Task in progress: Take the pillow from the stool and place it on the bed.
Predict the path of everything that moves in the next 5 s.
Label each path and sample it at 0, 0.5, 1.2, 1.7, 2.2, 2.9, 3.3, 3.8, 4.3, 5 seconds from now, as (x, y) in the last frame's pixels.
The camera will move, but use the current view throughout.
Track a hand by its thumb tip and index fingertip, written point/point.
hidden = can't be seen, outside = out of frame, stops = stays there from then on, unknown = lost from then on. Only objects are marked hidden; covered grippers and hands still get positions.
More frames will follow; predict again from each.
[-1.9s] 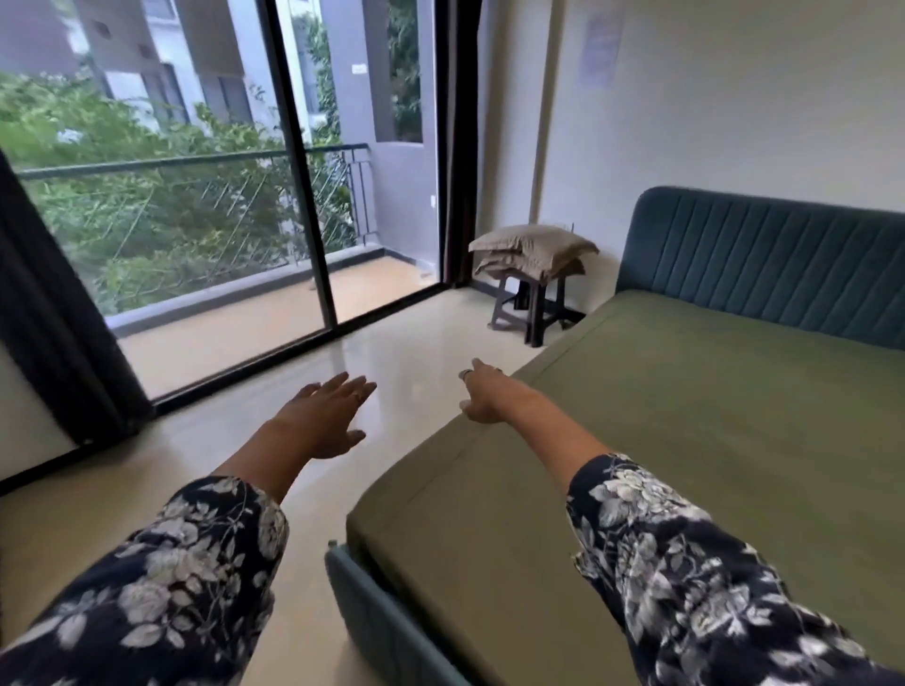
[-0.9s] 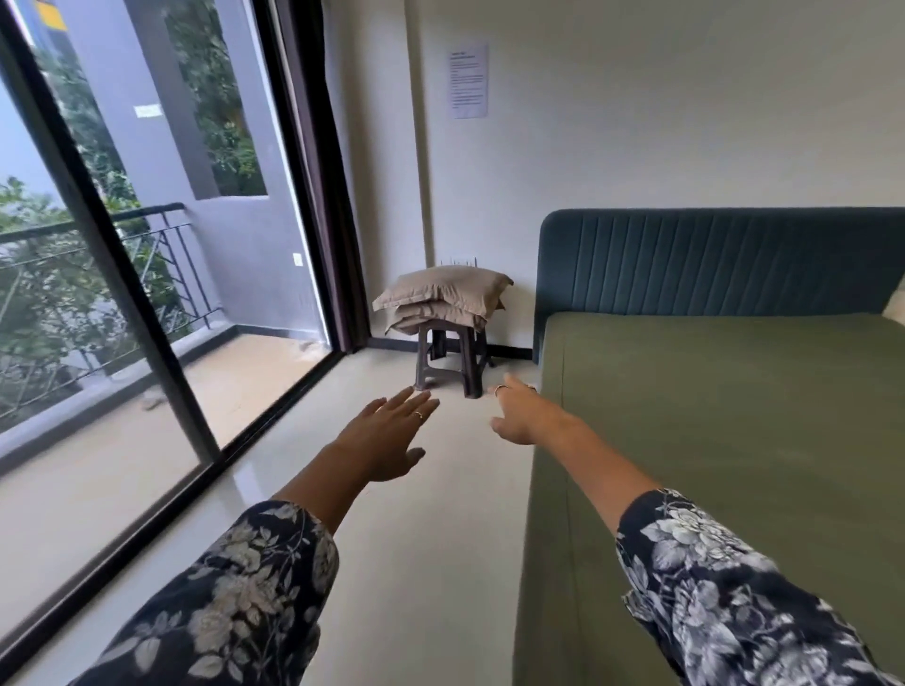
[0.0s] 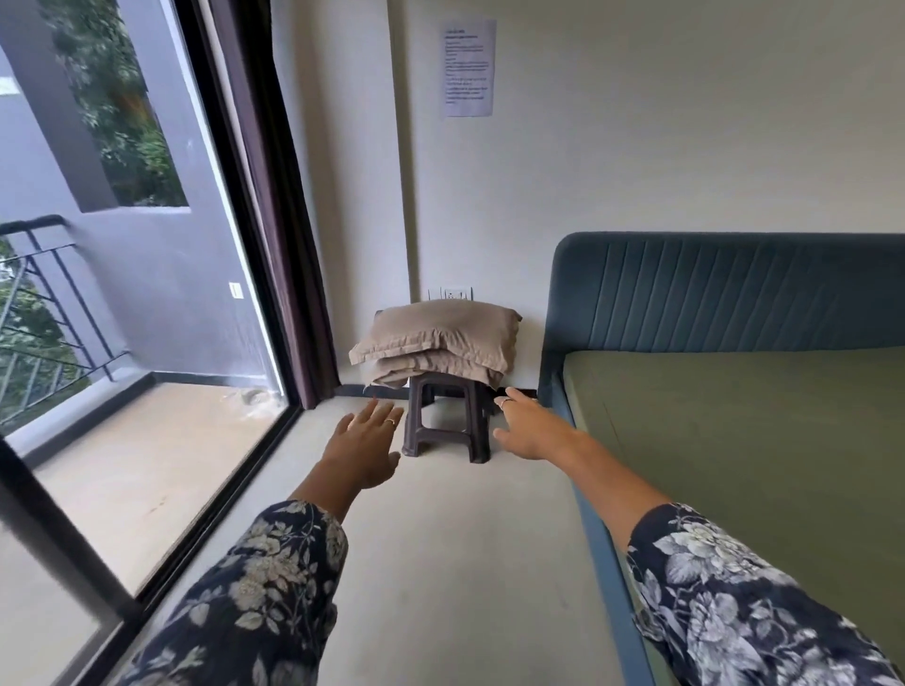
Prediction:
beige pillow: (440, 331) (440, 331) (440, 331) (440, 331) (442, 328) (456, 298) (503, 305) (587, 328) (646, 328) (672, 369)
left hand: (398, 448)/(399, 399) (428, 337)/(428, 310) (426, 290)/(410, 285) (431, 289)/(421, 311) (421, 314)/(417, 341) (433, 296)/(425, 312) (468, 278)/(458, 290) (575, 283)/(563, 295) (655, 291)/(645, 294) (672, 349)/(677, 342)
right hand: (498, 430)/(499, 395) (490, 335)/(495, 327) (457, 282)/(463, 282) (451, 292)/(449, 286) (443, 296)/(451, 302) (467, 266)/(473, 269) (542, 275)/(542, 286) (647, 316)/(638, 325) (693, 337)/(679, 339) (686, 374)/(688, 390)

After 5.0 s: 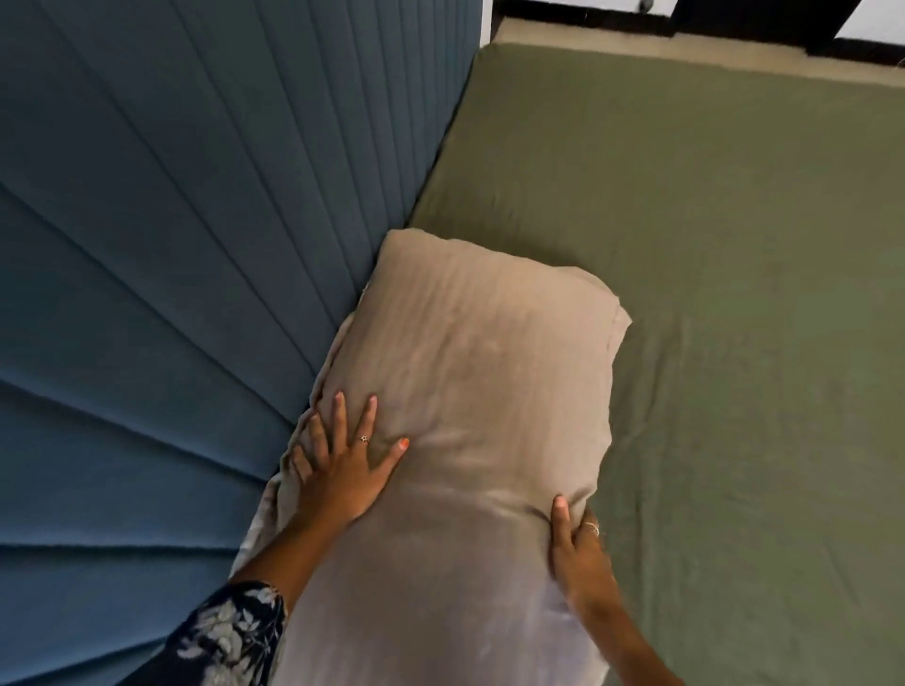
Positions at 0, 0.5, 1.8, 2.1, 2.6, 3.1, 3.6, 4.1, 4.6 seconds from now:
right hand: (557, 502)/(576, 507) (558, 494)/(608, 485) unknown

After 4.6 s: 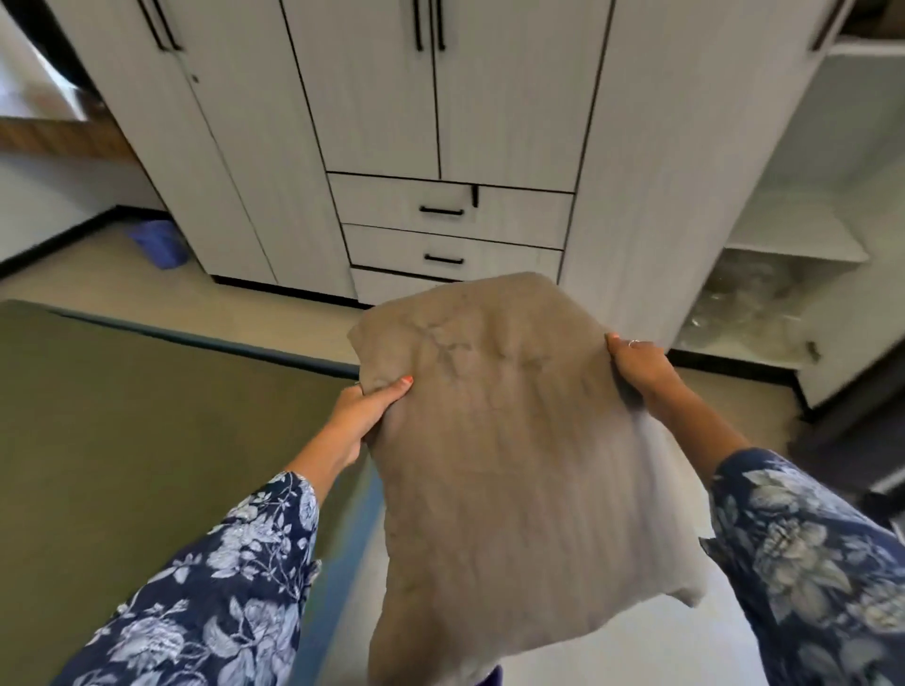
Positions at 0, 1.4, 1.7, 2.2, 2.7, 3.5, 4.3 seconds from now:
beige pillow: (516, 467) (320, 196) (255, 192) (147, 187) (46, 182) outside outside
left hand: (414, 378)/(408, 386) (246, 140)/(237, 160) (184, 139)/(178, 156) (69, 144)/(65, 165) outside outside outside
right hand: (607, 332)/(602, 359) (304, 102)/(310, 120) (238, 110)/(245, 125) (111, 113)/(125, 127) (10, 115)/(26, 126) outside outside

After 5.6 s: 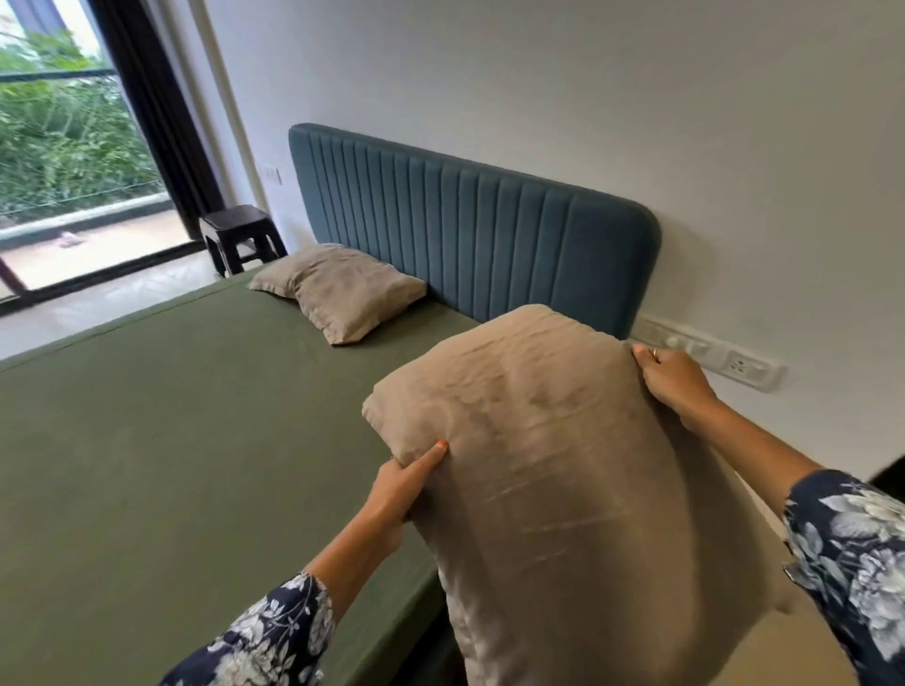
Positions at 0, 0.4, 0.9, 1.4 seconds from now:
beige pillow: (566, 495) (513, 362) (481, 331) (465, 336)
left hand: (447, 440)/(437, 447) (437, 348)/(430, 362) (435, 344)/(435, 353) (435, 338)/(418, 348)
right hand: (638, 341)/(629, 369) (550, 274)/(549, 294) (509, 286)/(509, 299) (492, 304)/(495, 308)

